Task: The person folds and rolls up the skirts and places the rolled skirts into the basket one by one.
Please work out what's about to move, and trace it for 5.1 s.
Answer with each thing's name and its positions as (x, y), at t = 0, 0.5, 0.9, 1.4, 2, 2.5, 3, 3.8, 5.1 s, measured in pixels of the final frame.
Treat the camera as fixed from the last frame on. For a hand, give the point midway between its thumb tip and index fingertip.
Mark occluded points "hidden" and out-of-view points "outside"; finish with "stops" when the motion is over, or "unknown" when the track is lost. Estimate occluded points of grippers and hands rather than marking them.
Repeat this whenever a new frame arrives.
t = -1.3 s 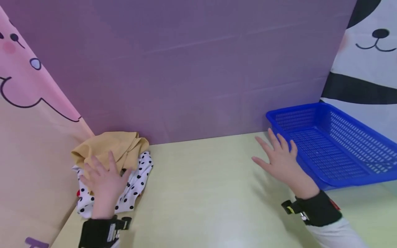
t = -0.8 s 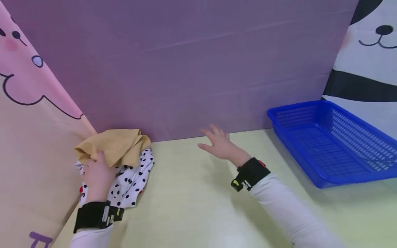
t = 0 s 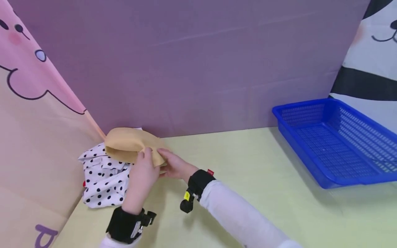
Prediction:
tan yellow skirt: (133, 143) (156, 149) (182, 152) (199, 158) (207, 162) (205, 159) (211, 168) (213, 175) (205, 156)
left hand: (155, 158) (175, 163) (184, 169) (192, 178) (188, 164) (178, 162) (172, 158) (171, 164) (150, 131)
right hand: (157, 150) (188, 152) (216, 160) (237, 164) (233, 177) (249, 162) (262, 140) (272, 135) (269, 120)

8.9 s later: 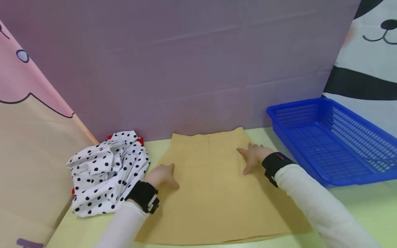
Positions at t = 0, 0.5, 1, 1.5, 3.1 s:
tan yellow skirt: (216, 189) (215, 188) (213, 190) (219, 194) (244, 172)
left hand: (177, 175) (153, 185) (169, 178) (200, 186) (263, 193)
right hand: (241, 160) (238, 150) (208, 145) (188, 152) (237, 129)

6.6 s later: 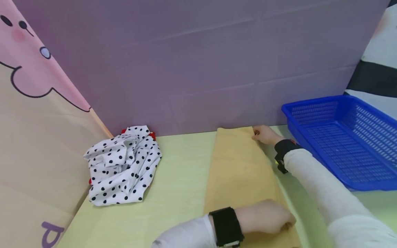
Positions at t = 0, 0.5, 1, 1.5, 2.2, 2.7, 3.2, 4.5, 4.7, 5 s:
tan yellow skirt: (244, 183) (243, 183) (245, 187) (244, 189) (246, 188) (240, 185) (237, 185) (229, 170) stops
left hand: (286, 226) (291, 228) (253, 193) (229, 183) (230, 185) (229, 186) (228, 175) (201, 169) (201, 169) (203, 178)
right hand: (254, 137) (254, 135) (244, 148) (258, 174) (255, 170) (241, 158) (245, 187) (253, 175) (253, 171) (258, 160)

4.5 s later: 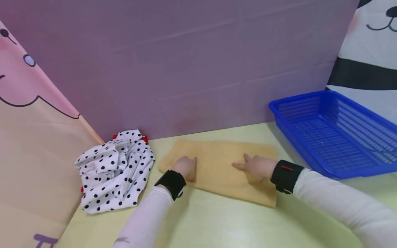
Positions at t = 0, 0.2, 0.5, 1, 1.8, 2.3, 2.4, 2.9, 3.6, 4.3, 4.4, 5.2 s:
tan yellow skirt: (222, 168) (222, 168) (222, 167) (221, 166) (222, 169) (226, 173) (226, 172) (225, 173) (234, 173) stops
left hand: (194, 169) (195, 168) (197, 177) (192, 174) (203, 190) (218, 192) (219, 189) (208, 188) (225, 193) (223, 195) (222, 195) (233, 212)
right hand: (245, 172) (245, 168) (249, 157) (248, 166) (242, 162) (246, 152) (249, 152) (237, 179) (247, 169) (253, 199) (253, 204) (253, 206)

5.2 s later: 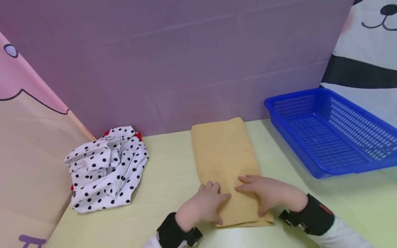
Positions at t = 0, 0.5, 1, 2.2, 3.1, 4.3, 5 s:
tan yellow skirt: (229, 169) (229, 169) (228, 168) (226, 160) (227, 160) (225, 154) (222, 155)
left hand: (228, 210) (227, 216) (229, 215) (220, 190) (217, 187) (223, 184) (227, 180)
right hand: (248, 204) (260, 213) (259, 211) (251, 186) (248, 186) (249, 182) (242, 183)

